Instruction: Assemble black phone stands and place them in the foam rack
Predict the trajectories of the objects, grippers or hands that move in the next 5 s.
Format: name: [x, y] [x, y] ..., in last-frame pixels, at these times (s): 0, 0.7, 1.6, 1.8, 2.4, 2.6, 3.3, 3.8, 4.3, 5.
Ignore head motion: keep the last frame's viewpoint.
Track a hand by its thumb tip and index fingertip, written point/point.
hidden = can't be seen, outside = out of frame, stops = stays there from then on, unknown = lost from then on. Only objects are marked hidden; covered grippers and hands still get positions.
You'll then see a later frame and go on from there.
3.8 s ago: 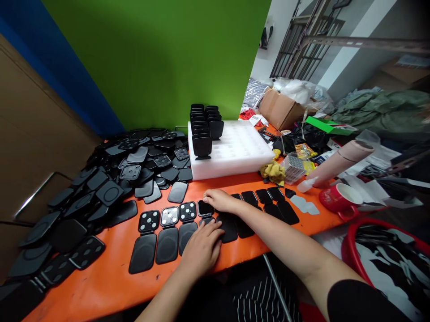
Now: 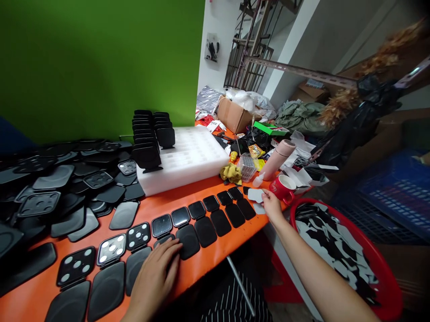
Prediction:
black square cover pad: [255, 195] [149, 264] [130, 242] [133, 240] stops
left hand: [178, 259]/[182, 247] [145, 252]/[157, 235] [138, 287]/[155, 256] [137, 287]/[154, 256] [138, 287]/[154, 256] [137, 287]/[155, 256] [138, 287]/[154, 256] [135, 287]/[156, 255] [134, 287]/[155, 256] [102, 297]/[108, 269]
right hand: [261, 194]/[260, 190] [167, 261]/[161, 253] [129, 231]/[134, 233] [129, 231]/[134, 233] [131, 235]/[133, 232] [133, 237]/[133, 233] [134, 237]/[133, 232] [134, 236]/[133, 231] [132, 238]/[133, 232] [121, 281]/[126, 283]

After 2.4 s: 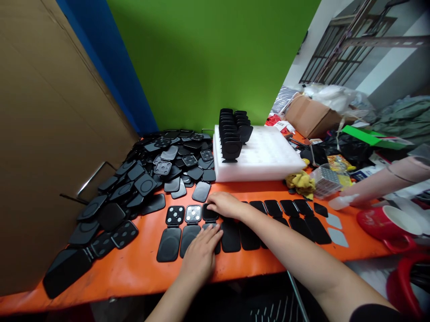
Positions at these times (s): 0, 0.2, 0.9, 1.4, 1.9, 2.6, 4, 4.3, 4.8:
black square cover pad: hidden hidden hidden hidden hidden [205, 245] [191, 214] stops
left hand: [210, 248]/[224, 231] [210, 248]/[225, 231] [211, 248]/[224, 231] [209, 247]/[224, 231] [208, 247]/[223, 231] [198, 242]/[199, 225] [197, 242]/[202, 232] stops
right hand: [208, 207]/[208, 205] [209, 209]/[208, 205] [210, 209]/[209, 205] [209, 209]/[208, 204] [209, 210]/[208, 205] [209, 238]/[210, 241] [198, 208]/[198, 210] [198, 208]/[198, 210] [199, 207]/[198, 206]

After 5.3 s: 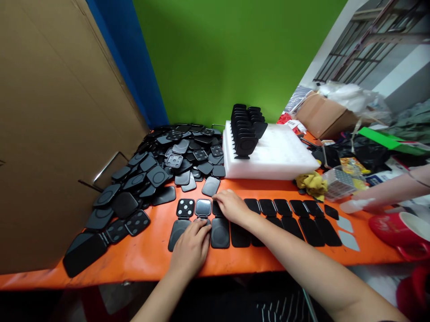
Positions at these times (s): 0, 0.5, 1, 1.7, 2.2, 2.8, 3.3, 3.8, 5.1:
black folding phone stand: [203, 218] [203, 218] [204, 219] [223, 252] [229, 298] [227, 289] [239, 297] [210, 244] [233, 228]
black square cover pad: [204, 207] [204, 207] [204, 207] hidden hidden [219, 269] [225, 260] [204, 221] [212, 210]
left hand: [208, 235]/[212, 227] [208, 235]/[212, 226] [204, 235]/[205, 222] [220, 244]/[223, 246] [234, 292]/[236, 285] [220, 281]/[219, 273] [214, 255]/[219, 259] [202, 224]/[199, 214] unknown
right hand: [218, 200]/[211, 200] [203, 203]/[202, 199] [200, 196]/[204, 200] [214, 229]/[221, 241] [219, 277]/[221, 284] [220, 275]/[219, 270] [232, 246]/[226, 256] [233, 258]/[229, 247] [354, 237]/[352, 234]

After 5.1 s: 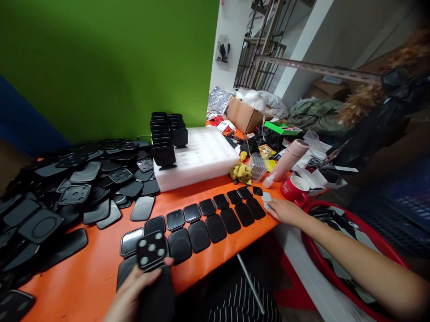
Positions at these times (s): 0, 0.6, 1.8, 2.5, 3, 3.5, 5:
black folding phone stand: hidden [181, 285] [182, 282] [180, 273] [174, 271] [180, 272] [185, 210]
square cover pad with grey backing: [268, 206] [183, 255] [180, 253] [179, 247] [172, 250] [177, 250] hidden
right hand: [270, 208]/[270, 205] [198, 243]/[201, 249] [191, 242]/[198, 247] [193, 235]/[200, 243] [196, 243]/[197, 254] [183, 246]/[183, 252] [208, 201]/[202, 203]

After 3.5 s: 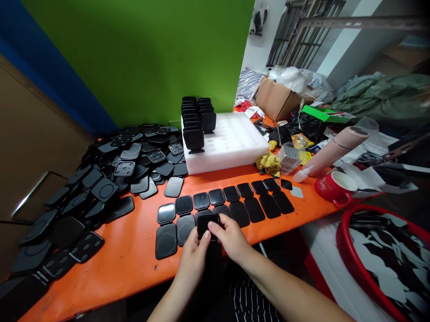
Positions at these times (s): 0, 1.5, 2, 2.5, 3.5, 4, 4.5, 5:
black folding phone stand: [211, 245] [215, 193] [231, 116] [209, 124] [208, 116] stops
black folding phone stand: [166, 231] [166, 231] [166, 231] [166, 231] [218, 123] [210, 129] [209, 121] [209, 121]
black folding phone stand: [185, 220] [185, 220] [185, 220] [185, 220] [185, 220] [185, 220] [194, 207] [211, 131]
black square cover pad: [184, 205] [184, 205] [184, 205] [184, 205] [184, 205] [184, 205] [193, 190] hidden
left hand: [212, 231]/[213, 225] [195, 210]/[197, 211] unknown
right hand: [210, 223]/[210, 229] [237, 186]/[230, 188] [232, 110]/[225, 102] [208, 119]/[203, 116] [231, 122]/[222, 115] [214, 125]/[209, 121] [205, 232]/[191, 233] [215, 125]/[210, 123]

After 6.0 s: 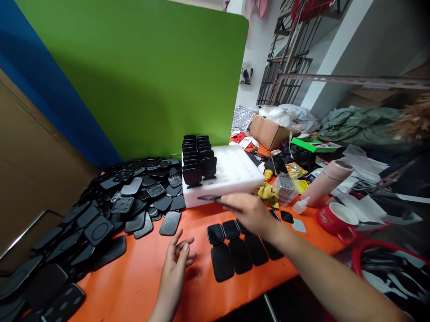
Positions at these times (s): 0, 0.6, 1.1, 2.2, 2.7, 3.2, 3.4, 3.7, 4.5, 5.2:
black folding phone stand: [216, 199] [209, 175] stops
black folding phone stand: [220, 252] [220, 252] [220, 252] [220, 274] [241, 146] [215, 138] [217, 130] hidden hidden hidden
black folding phone stand: [237, 247] [237, 247] [237, 247] [237, 247] [244, 252] [240, 142] [222, 116] [220, 124] [216, 133] [217, 138]
black folding phone stand: [170, 223] [170, 223] [175, 234] [173, 258] stops
left hand: [186, 245]/[181, 233] [193, 260]/[198, 251] [175, 238]/[174, 233] [204, 268]/[207, 257] [252, 280]/[254, 253] [221, 165]/[219, 164] [219, 116]/[214, 118] [220, 123]/[217, 123] [216, 130]/[215, 130] [218, 137]/[217, 134]
right hand: [228, 208]/[217, 204] [207, 181]/[205, 178] [219, 261]/[210, 253] [236, 302]/[218, 280] [246, 145]/[241, 142] [213, 134]/[211, 132] [214, 130]/[212, 128] [213, 131]/[211, 131] [211, 139]/[210, 139] [229, 163]/[224, 160]

